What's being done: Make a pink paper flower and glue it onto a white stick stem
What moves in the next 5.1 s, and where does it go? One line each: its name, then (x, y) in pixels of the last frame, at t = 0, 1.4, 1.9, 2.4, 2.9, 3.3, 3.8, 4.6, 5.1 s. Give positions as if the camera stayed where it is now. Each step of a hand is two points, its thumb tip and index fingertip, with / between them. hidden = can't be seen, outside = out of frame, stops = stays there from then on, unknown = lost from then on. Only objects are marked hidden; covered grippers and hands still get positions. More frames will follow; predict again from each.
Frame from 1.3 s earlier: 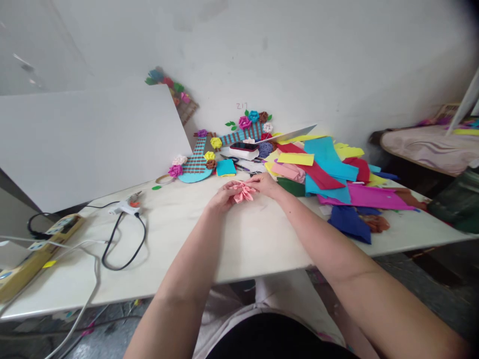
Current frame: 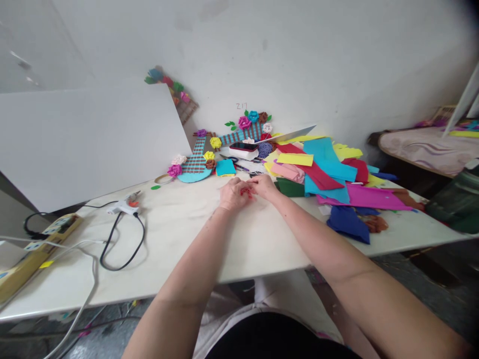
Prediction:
left hand: (244, 192)/(249, 188) (236, 183)/(235, 185) (241, 184)/(235, 181) (242, 186)/(238, 184) (240, 187)/(240, 186) stops

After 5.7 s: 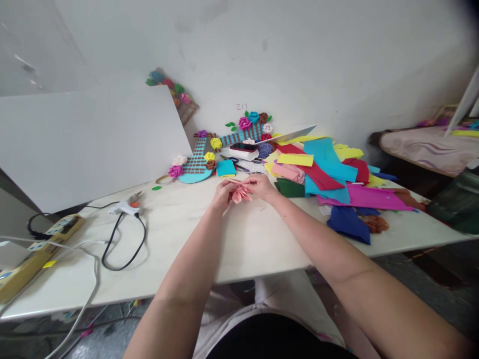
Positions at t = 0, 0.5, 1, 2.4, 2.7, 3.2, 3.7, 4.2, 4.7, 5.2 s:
thin pale stick: (234, 182) (234, 179) (236, 177) (240, 174) (241, 174) (240, 174) (239, 175) stops

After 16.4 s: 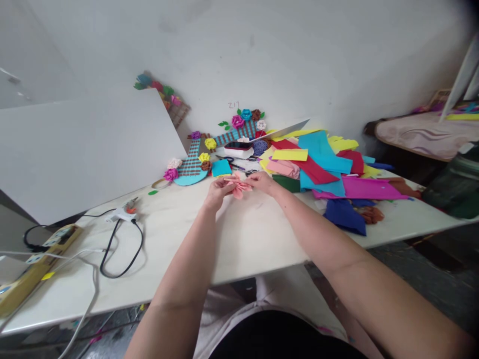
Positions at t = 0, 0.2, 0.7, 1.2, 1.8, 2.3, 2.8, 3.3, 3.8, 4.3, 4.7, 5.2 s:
pink paper flower: (238, 186) (236, 184) (230, 181) (229, 182) (231, 175) (238, 177) (242, 179) (241, 184) (241, 182) (240, 182) (239, 183) (240, 188)
thin pale stick: (232, 182) (238, 180) (246, 174) (247, 186) (245, 189) (256, 196) (256, 196) (256, 196) (256, 196) (256, 196) hidden hidden
left hand: (236, 185)/(235, 179) (233, 182)/(232, 178) (228, 180)/(227, 175) (222, 180)/(225, 177) (231, 181)/(228, 169) (234, 185)/(232, 172) (235, 183)/(234, 172) (236, 183)/(233, 178) (232, 181)/(230, 177) (233, 177)/(234, 178) (231, 178)/(230, 177) (234, 184)/(235, 181)
right hand: (242, 181)/(250, 187) (244, 180)/(253, 187) (253, 178)/(255, 183) (251, 185)/(253, 188) (248, 188)/(249, 188) (245, 169)/(243, 178) (246, 179)/(248, 181) (245, 182)/(251, 185) (246, 182)/(251, 184) (243, 183)/(246, 184) stops

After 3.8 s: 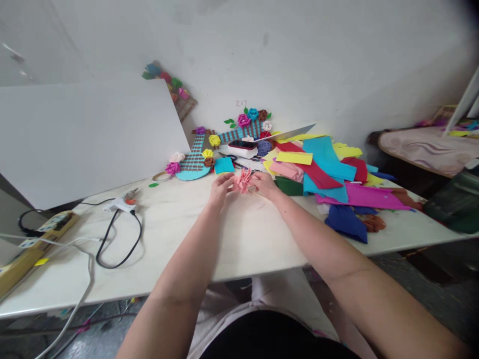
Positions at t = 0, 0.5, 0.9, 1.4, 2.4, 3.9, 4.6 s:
pink paper flower: (244, 181) (243, 180) (242, 182) (243, 187) (242, 189) (237, 187) (235, 188)
left hand: (236, 180)/(233, 175) (237, 175)/(237, 176) (235, 176)/(234, 175) (238, 182)/(238, 180) (238, 183)/(236, 184) (233, 182)/(230, 182) (233, 184)/(232, 182)
right hand: (249, 181)/(254, 184) (246, 182)/(249, 183) (248, 182)/(252, 183) (248, 185)/(250, 184) (247, 187)/(247, 183) (248, 177)/(248, 174) (240, 188)/(238, 187)

